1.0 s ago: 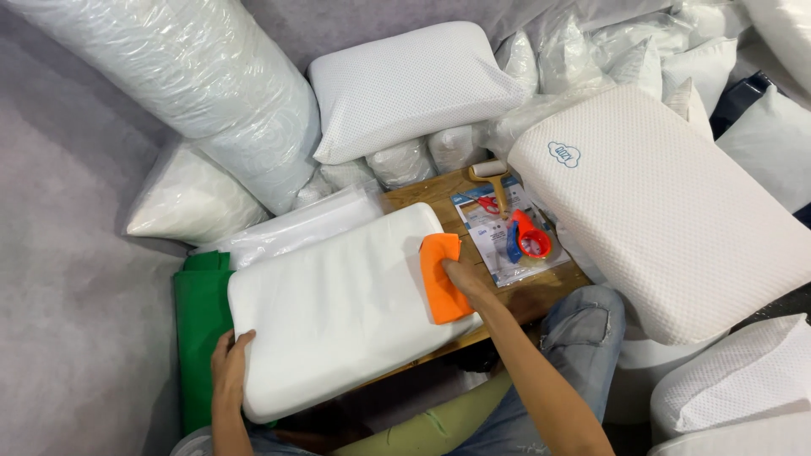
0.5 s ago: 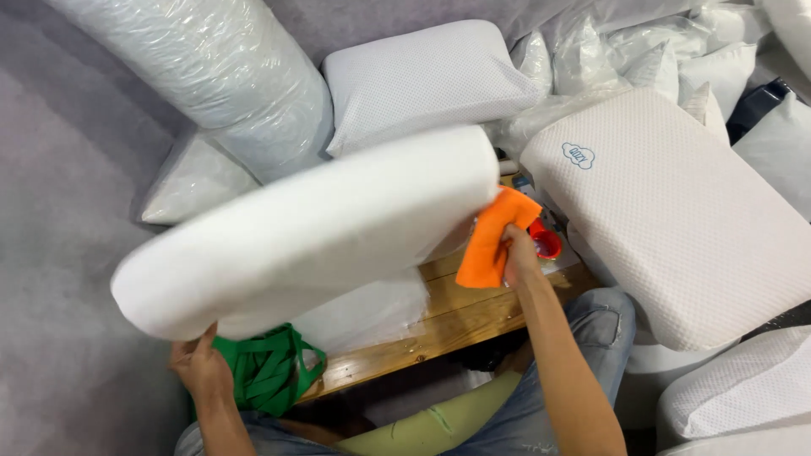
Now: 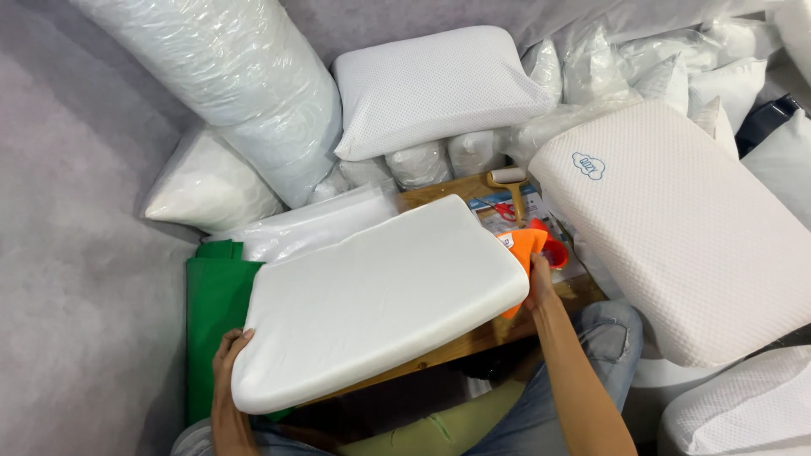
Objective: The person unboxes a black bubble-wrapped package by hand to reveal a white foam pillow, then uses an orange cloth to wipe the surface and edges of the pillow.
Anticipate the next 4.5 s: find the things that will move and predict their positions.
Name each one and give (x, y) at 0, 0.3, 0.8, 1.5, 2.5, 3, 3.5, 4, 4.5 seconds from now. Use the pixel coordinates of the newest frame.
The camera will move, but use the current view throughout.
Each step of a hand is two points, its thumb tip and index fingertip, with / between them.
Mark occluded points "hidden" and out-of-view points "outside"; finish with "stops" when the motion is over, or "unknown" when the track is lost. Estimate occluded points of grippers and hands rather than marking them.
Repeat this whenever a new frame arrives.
white foam pillow: (374, 304) (371, 294) (367, 294) (377, 286) (365, 291) (373, 286) (359, 301) (364, 296) (366, 290)
orange cloth: (523, 257) (506, 251) (516, 258) (293, 395) (387, 280) (283, 336) (448, 202) (399, 244) (267, 322)
left hand: (251, 331)/(245, 335) (261, 327)/(254, 322) (267, 339)/(255, 348) (274, 346)/(269, 348) (255, 341)/(265, 335) (226, 355)/(252, 347) (259, 335)/(260, 348) (265, 327)/(263, 341) (255, 336)/(262, 345)
right hand: (518, 255)/(516, 256) (510, 253)/(502, 258) (514, 288)/(520, 268) (303, 402)/(296, 391) (385, 299)/(380, 279) (289, 321)/(285, 321) (450, 221)/(454, 210) (389, 261)/(390, 245) (284, 318)/(279, 317)

